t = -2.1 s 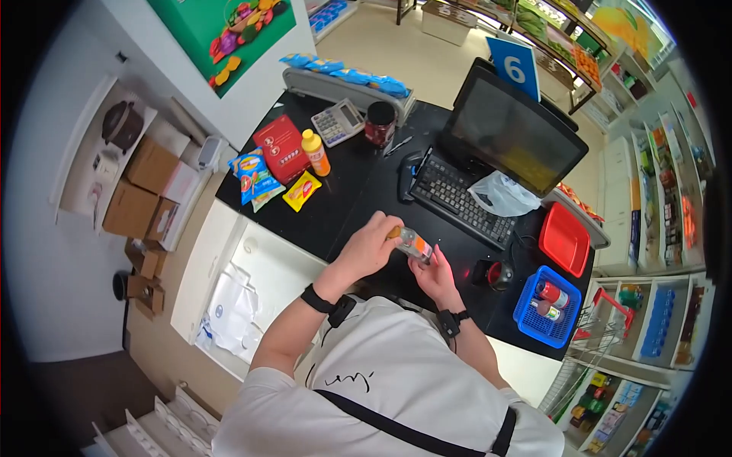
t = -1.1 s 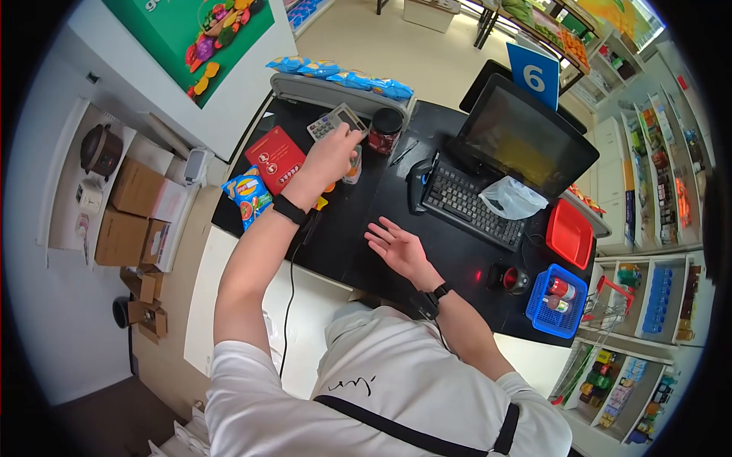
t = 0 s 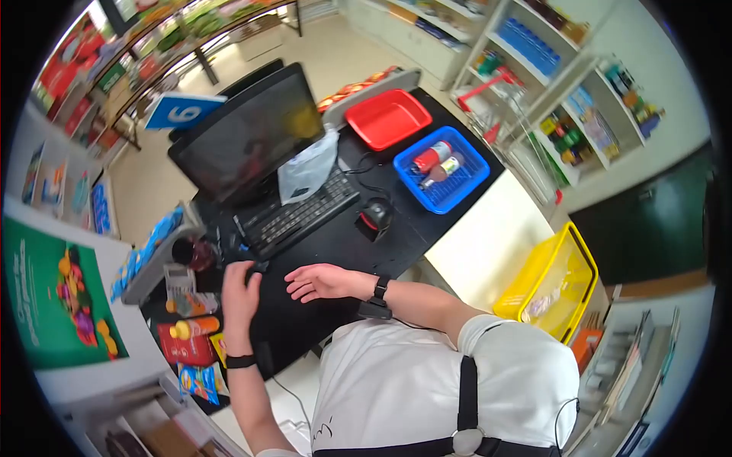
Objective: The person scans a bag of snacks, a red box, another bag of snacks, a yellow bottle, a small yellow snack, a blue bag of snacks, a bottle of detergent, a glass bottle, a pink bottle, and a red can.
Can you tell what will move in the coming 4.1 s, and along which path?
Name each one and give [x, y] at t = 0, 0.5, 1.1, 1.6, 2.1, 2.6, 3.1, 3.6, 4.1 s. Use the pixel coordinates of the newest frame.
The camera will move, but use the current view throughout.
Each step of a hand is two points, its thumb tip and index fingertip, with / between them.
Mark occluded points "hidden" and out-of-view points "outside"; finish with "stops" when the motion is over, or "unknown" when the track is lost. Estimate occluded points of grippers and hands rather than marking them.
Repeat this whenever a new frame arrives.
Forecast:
pink drink bottle: [443, 170] [443, 170] [443, 170] [445, 171] [421, 183] [327, 246] [333, 254] [349, 251] [343, 257]
left hand: [254, 275]/[250, 265] [409, 200]/[407, 193] [429, 188]/[424, 180] [431, 187]/[424, 184] [415, 210]/[422, 215] [309, 242]/[312, 235] [308, 246]/[303, 241] [309, 233]/[327, 229] [300, 245]/[316, 244]
right hand: [299, 275]/[287, 278] [420, 195]/[411, 191] [445, 178]/[444, 179] [449, 170]/[441, 170] [438, 173]/[426, 166] [339, 262]/[330, 230] [369, 269]/[360, 267] [380, 268]/[372, 276] [375, 269]/[369, 272]

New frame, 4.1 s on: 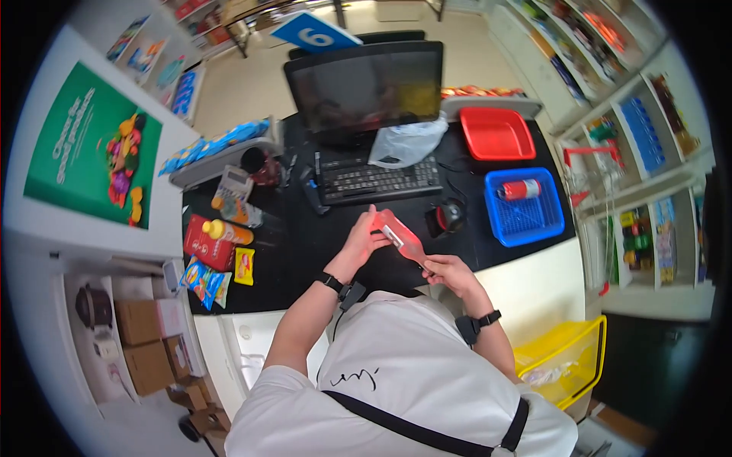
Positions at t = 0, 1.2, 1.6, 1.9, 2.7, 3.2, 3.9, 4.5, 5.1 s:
pink drink bottle: [401, 238] [255, 234] [254, 232] [243, 235] stops
left hand: [370, 207]/[384, 213] [247, 245]/[249, 237] [247, 244]/[252, 238] [247, 244]/[251, 238] [307, 237]/[314, 234] [427, 190]/[433, 192] [510, 199]/[513, 185] [512, 206]/[512, 192] [520, 221]/[518, 206]
right hand: [425, 263]/[418, 263] [239, 240]/[237, 230] [237, 237]/[236, 228] [233, 237]/[232, 227] [320, 238]/[317, 226] [440, 225]/[437, 217] [511, 207]/[516, 208] [517, 200]/[513, 202] [529, 203]/[517, 207]

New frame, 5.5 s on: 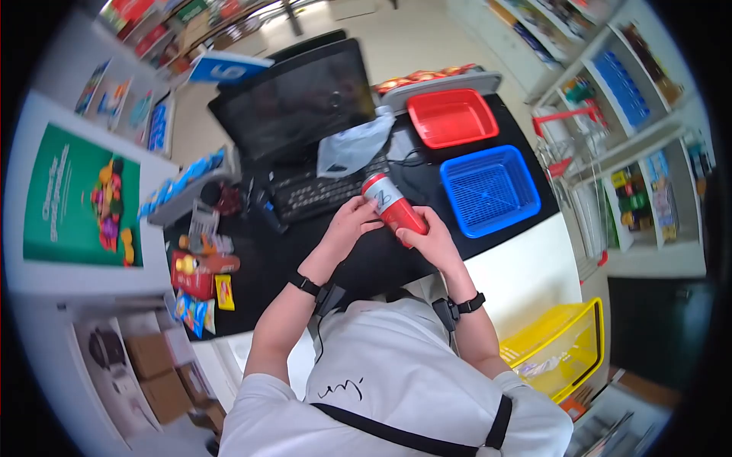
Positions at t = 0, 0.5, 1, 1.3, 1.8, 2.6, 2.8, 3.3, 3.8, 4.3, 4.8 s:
red and silver can: [395, 209] [309, 258] [316, 257] [327, 253] [327, 254] [323, 257] [328, 257] [346, 253] [356, 255] [343, 255] [251, 280]
left hand: [371, 201]/[378, 196] [277, 254]/[292, 245] [284, 256]/[290, 237] [293, 249]/[302, 230] [291, 247]/[299, 231] [285, 254]/[293, 236] [286, 248]/[297, 234] [317, 228]/[326, 227] [338, 223]/[347, 226] [315, 249]/[326, 255] [249, 289]/[256, 284]
right hand: [401, 231]/[411, 212] [332, 288]/[317, 248] [339, 289]/[328, 250] [349, 288]/[341, 247] [351, 289]/[339, 248] [351, 289]/[335, 251] [353, 289]/[340, 249] [354, 279]/[355, 255] [362, 270]/[362, 263] [342, 272]/[350, 252] [247, 295]/[237, 271]

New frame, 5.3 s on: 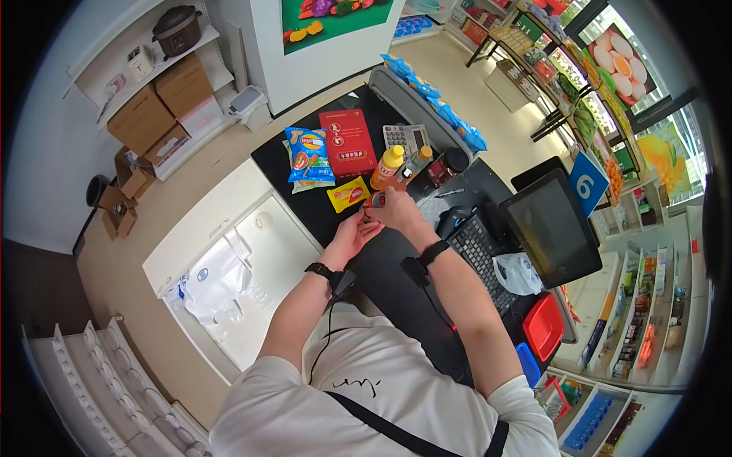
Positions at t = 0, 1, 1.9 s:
right hand: [369, 214]/[387, 197] [370, 206]/[383, 183] [372, 222]/[397, 181]

